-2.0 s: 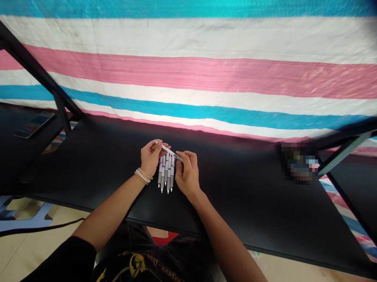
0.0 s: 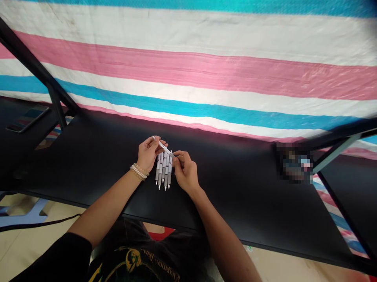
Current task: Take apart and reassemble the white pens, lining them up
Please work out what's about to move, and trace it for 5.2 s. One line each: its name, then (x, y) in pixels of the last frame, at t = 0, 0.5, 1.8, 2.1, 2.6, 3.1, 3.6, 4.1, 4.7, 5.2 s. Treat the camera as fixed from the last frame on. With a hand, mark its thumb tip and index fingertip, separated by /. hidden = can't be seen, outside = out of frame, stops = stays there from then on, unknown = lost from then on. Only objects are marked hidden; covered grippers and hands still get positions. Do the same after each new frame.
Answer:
white pen with gray grip: (166, 150) (151, 155) (176, 146) (183, 148) stops
white pen with gray grip: (170, 170) (170, 170) (170, 170) (170, 170) (170, 170) (172, 169) (173, 168) (173, 157) (170, 150) (169, 147)
left hand: (159, 137)/(160, 139) (145, 133)/(150, 137) (154, 134)/(168, 135) (162, 142)/(164, 137) (166, 149)/(170, 144) (167, 151)/(170, 146) (169, 149)/(170, 146) (167, 144)/(167, 137) (160, 138)/(160, 138) (158, 137)/(159, 137)
right hand: (174, 158)/(174, 154) (173, 160)/(175, 153) (175, 160)/(175, 155) (184, 154)/(185, 148) (180, 158)/(180, 155) (173, 173)/(170, 174) (172, 175)/(170, 176) (174, 167)/(174, 166) (177, 157)/(172, 153) (179, 155)/(179, 149)

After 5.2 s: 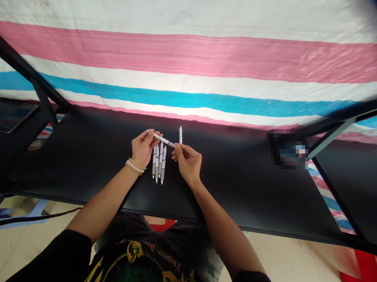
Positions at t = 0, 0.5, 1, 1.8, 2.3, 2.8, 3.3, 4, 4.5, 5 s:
white pen with gray grip: (164, 140) (164, 142) (163, 139) (167, 145) (166, 143) (163, 142) (163, 143) (147, 148) (147, 150) (164, 148)
left hand: (153, 130)/(154, 131) (153, 130)/(154, 130) (146, 127)/(148, 129) (157, 132)/(157, 132) (156, 132)/(157, 132) (154, 130)/(155, 131) (154, 130)/(155, 131) (141, 126)/(148, 130) (141, 129)/(148, 130) (149, 127)/(167, 133)
right hand: (175, 147)/(175, 141) (174, 148)/(172, 145) (176, 148)/(172, 144) (173, 151)/(171, 143) (172, 151)/(174, 144) (173, 150)/(173, 150) (171, 151)/(170, 149) (167, 154)/(166, 152) (169, 153)/(167, 153) (168, 159)/(167, 151)

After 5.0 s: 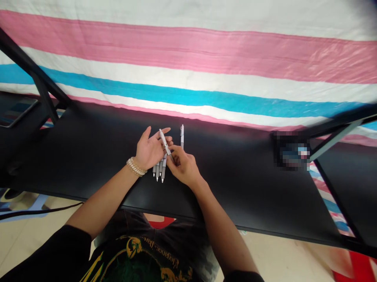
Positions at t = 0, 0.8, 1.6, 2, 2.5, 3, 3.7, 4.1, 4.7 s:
white pen with gray grip: (166, 146) (188, 138) (192, 137) stops
white pen with gray grip: (164, 167) (164, 167) (169, 160) (169, 154) (167, 141) (167, 139) (167, 140) (163, 134) (168, 141)
left hand: (151, 124)/(169, 131) (150, 129)/(157, 131) (152, 130)/(156, 133) (156, 130)/(157, 129) (157, 128)/(159, 128) (155, 127)/(157, 128) (156, 127)/(158, 128) (147, 124)/(148, 126) (157, 128)/(158, 130)
right hand: (170, 157)/(169, 149) (186, 143)/(189, 140) (169, 168)/(170, 170) (170, 162)/(173, 159) (176, 148)/(170, 150) (177, 148)/(175, 142) (177, 148)/(172, 142) (188, 146)/(179, 141) (179, 150)/(174, 140)

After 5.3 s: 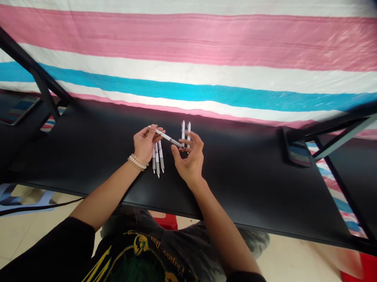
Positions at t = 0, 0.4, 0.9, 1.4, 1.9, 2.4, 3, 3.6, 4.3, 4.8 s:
white pen with gray grip: (167, 137) (166, 137) (164, 139) (156, 141) (146, 144) (153, 145) (199, 138) (194, 135) stops
white pen with gray grip: (161, 156) (161, 156) (161, 156) (161, 156) (161, 156) (161, 156) (161, 156) (159, 154) (166, 141) (166, 135)
left hand: (156, 124)/(157, 127) (154, 123)/(155, 126) (155, 124)/(157, 126) (150, 121)/(153, 124) (137, 123)/(143, 128) (144, 122)/(155, 130) (154, 130)/(154, 125) (150, 128)/(150, 126) (158, 126)/(162, 125) (155, 125)/(157, 125)
right hand: (176, 146)/(188, 133) (178, 146)/(184, 134) (176, 147)/(180, 135) (171, 149)/(179, 136) (177, 147)/(181, 138) (161, 159)/(165, 146) (200, 143)/(205, 134) (162, 168)/(161, 169) (173, 151)/(173, 147) (178, 145)/(178, 137)

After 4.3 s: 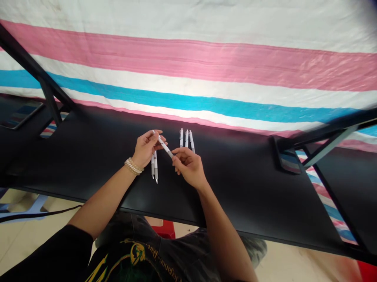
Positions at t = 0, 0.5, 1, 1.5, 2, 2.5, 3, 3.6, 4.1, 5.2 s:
white pen with gray grip: (166, 147) (166, 142) (165, 142) (167, 144) (165, 139) (170, 147) (168, 145) (166, 144) (166, 144) (150, 150)
left hand: (158, 132)/(162, 132) (155, 131)/(157, 132) (155, 131)/(157, 132) (157, 132)/(159, 133) (149, 129)/(151, 131) (161, 134)/(162, 136) (158, 132)/(159, 135) (157, 131)/(157, 134) (157, 132)/(158, 134) (141, 129)/(147, 133)
right hand: (172, 157)/(172, 153) (177, 151)/(177, 143) (176, 150)/(176, 145) (173, 153)/(178, 139) (183, 149)/(177, 143) (176, 153)/(174, 145) (174, 152)/(177, 146) (176, 151)/(175, 149) stops

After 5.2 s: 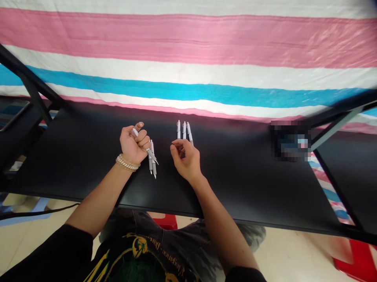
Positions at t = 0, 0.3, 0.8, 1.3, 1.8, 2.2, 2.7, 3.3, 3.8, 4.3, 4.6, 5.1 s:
white pen with gray grip: (144, 145) (152, 145) (197, 137) (193, 136) stops
white pen with gray grip: (153, 161) (153, 161) (153, 161) (148, 159) (163, 148) (163, 140) (163, 137) (159, 137) (162, 137) (162, 138) (160, 132) (164, 140)
left hand: (135, 123)/(141, 127) (144, 124)/(154, 130) (143, 125)/(146, 127) (145, 126)/(145, 125) (150, 127)/(148, 123) (154, 127)/(158, 127) (154, 128)/(156, 129) (152, 127)/(155, 129) (153, 127)/(155, 128) (152, 126)/(153, 127) (143, 124)/(146, 126) (154, 127)/(155, 129)
right hand: (172, 147)/(172, 143) (160, 159)/(160, 145) (199, 141)/(199, 140) (157, 168)/(155, 166) (168, 159)/(166, 157) (173, 146)/(170, 144) (176, 147)/(172, 141) (174, 146)/(172, 138) (174, 144)/(173, 139) (177, 145)/(171, 138) (187, 141)/(180, 136) (176, 147)/(172, 137)

